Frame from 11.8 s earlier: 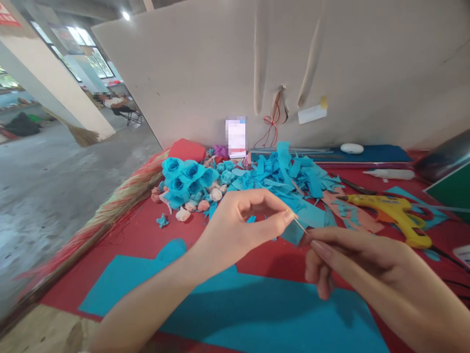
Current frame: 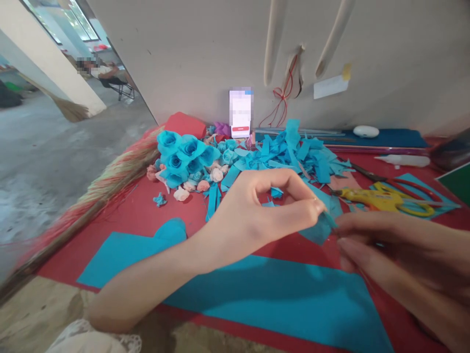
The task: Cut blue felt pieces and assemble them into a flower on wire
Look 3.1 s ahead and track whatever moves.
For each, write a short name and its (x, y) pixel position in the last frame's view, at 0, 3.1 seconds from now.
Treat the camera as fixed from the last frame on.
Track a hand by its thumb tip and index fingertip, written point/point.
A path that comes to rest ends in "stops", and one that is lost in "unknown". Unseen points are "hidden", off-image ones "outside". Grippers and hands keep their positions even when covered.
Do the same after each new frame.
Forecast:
thin metal wire: (339, 229) (379, 245)
small blue felt piece: (319, 228) (373, 255)
left hand: (323, 206)/(313, 225) (355, 238)/(362, 247)

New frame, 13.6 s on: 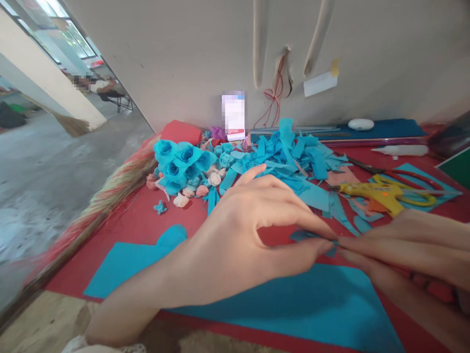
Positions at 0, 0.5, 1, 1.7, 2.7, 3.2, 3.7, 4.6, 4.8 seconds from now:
thin metal wire: (367, 260) (376, 279) (393, 267) (388, 225) (394, 189) (400, 193) (402, 247) (397, 260) (404, 256)
small blue felt piece: (317, 243) (308, 238) (321, 239) (323, 225) (318, 212) (324, 215) (343, 243) (342, 262) (346, 255)
left hand: (325, 249)/(333, 251) (315, 234)/(320, 243) (323, 227)/(326, 238) (325, 208)/(338, 215) (316, 197)/(322, 207) (321, 201)/(326, 209) (346, 231)/(346, 233) (349, 249)/(359, 251) (350, 243)/(356, 246)

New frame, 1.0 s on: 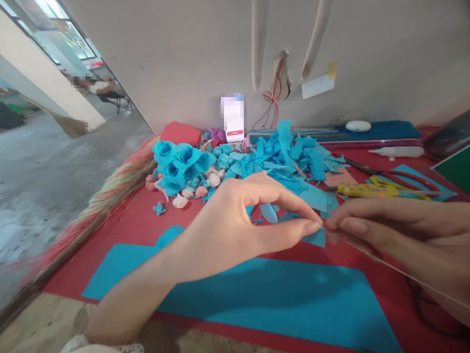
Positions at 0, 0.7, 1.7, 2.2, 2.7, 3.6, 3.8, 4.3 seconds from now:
thin metal wire: (382, 262) (377, 222) (382, 187) (388, 191) (390, 242) (384, 254) (391, 250) (388, 243)
small blue felt piece: (314, 236) (316, 222) (312, 210) (318, 213) (335, 239) (334, 258) (338, 251) (342, 250)
left hand: (316, 225)/(320, 235) (318, 207)/(331, 213) (310, 196)/(316, 205) (315, 200)/(319, 207) (338, 228)/(338, 230) (341, 245)/(350, 247) (341, 239)/(347, 242) (342, 241)/(350, 243)
right hand: (338, 222)/(334, 227) (340, 222)/(331, 216) (320, 226)/(323, 228) unknown

